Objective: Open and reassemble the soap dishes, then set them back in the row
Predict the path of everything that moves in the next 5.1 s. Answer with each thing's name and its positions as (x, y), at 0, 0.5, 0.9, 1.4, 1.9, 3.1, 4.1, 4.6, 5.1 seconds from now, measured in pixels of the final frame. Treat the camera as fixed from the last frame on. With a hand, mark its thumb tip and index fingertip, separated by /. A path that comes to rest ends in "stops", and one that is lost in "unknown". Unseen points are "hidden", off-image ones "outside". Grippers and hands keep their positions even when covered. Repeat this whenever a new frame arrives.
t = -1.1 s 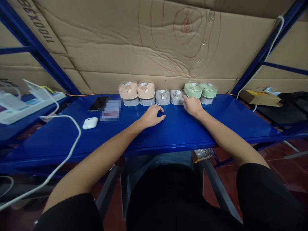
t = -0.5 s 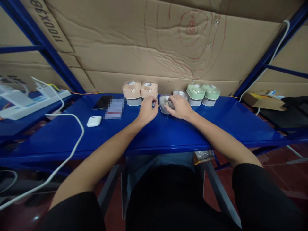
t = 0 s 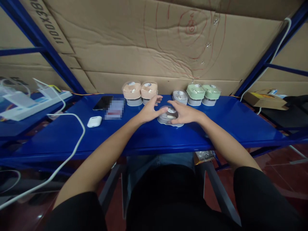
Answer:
clear soap dish lid: (169, 112) (192, 101) (193, 102) (189, 109) (192, 101) (172, 113) (178, 88) stops
grey soap dish drain insert: (169, 119) (173, 118) (165, 103) (161, 102) (176, 118) (171, 116) (177, 91) stops
white soap dish base: (171, 124) (171, 124) (171, 124) (171, 124) (171, 124) (175, 124) (176, 96) stops
left hand: (168, 110)/(164, 99) (171, 129)/(175, 119) (165, 108)/(163, 109) (161, 112)/(158, 108) (173, 130)/(174, 121) (170, 127)/(168, 103) (162, 108)/(161, 96) (163, 111)/(163, 100) (163, 113)/(164, 101)
right hand: (168, 124)/(164, 105) (185, 107)/(187, 98) (185, 110)/(187, 101) (187, 118)/(185, 105) (185, 109)/(187, 96) (170, 123)/(165, 108) (172, 91)/(183, 86) (174, 88)/(183, 87) (173, 91)/(179, 84)

